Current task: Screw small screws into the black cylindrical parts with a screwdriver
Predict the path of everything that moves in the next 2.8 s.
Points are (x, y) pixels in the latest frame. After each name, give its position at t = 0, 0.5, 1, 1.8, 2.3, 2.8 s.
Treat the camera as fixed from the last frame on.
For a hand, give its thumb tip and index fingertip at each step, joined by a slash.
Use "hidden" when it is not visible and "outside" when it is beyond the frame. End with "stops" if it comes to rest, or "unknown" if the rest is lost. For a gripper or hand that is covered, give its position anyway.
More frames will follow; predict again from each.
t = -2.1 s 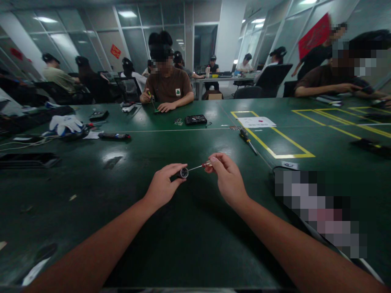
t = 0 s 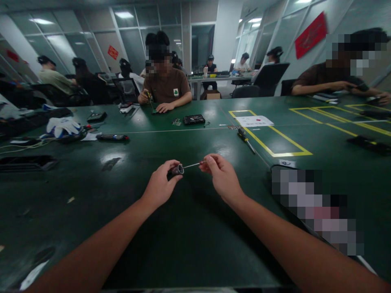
black cylindrical part with silver rim: (178, 170) (179, 171) (179, 171) (170, 173) (174, 178) hidden
left hand: (179, 175)/(181, 163) (179, 174)/(184, 164) (178, 175)/(183, 166) (176, 171)/(176, 172) (177, 180)/(178, 176) (174, 171)/(172, 181)

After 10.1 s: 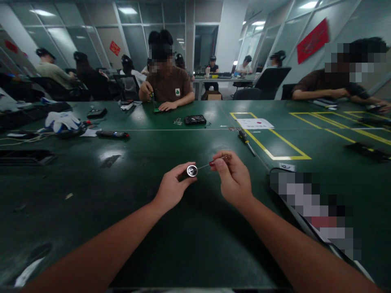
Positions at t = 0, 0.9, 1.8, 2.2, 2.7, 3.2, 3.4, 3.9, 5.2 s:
black cylindrical part with silver rim: (191, 172) (188, 170) stops
small red-handled screwdriver: (211, 164) (208, 163) (204, 164) (203, 167) (203, 164) (207, 162) (210, 162) (207, 162) (211, 161)
left hand: (196, 178)/(196, 163) (191, 176)/(193, 163) (187, 172)/(188, 159) (187, 172)/(188, 160) stops
right hand: (217, 159)/(212, 158) (214, 156)/(210, 158) (209, 160)/(205, 159) (207, 162)/(204, 161) (207, 159)/(203, 160) (212, 154)/(208, 157) (217, 152)/(213, 159) (213, 154)/(208, 157) (217, 151)/(214, 156)

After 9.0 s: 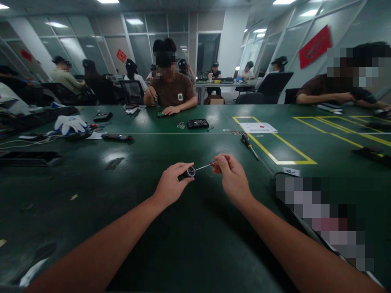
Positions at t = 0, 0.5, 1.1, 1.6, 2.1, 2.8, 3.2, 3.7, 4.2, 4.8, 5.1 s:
right hand: (218, 155)/(214, 160) (219, 155)/(215, 160) (214, 159)/(207, 164) (220, 154)/(216, 160) (221, 154)/(217, 159) (216, 157)/(213, 159) (214, 157)/(210, 160) (222, 153)/(217, 159) (218, 156)/(213, 159) (217, 156)/(209, 165) (215, 158)/(211, 160)

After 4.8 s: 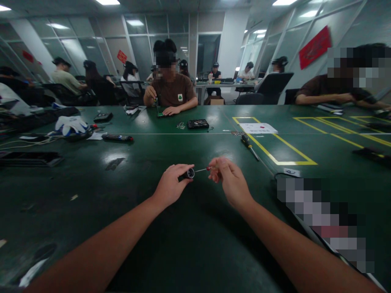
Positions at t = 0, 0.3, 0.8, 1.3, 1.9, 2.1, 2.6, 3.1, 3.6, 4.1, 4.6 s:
right hand: (218, 156)/(209, 166) (216, 158)/(212, 161) (221, 155)/(218, 163) (222, 155)/(217, 159) (220, 155)/(216, 160) (219, 157)/(215, 161) (214, 158)/(212, 163) (212, 160)/(210, 163) (214, 159)/(212, 163) (216, 156)/(210, 164) (216, 157)/(213, 163)

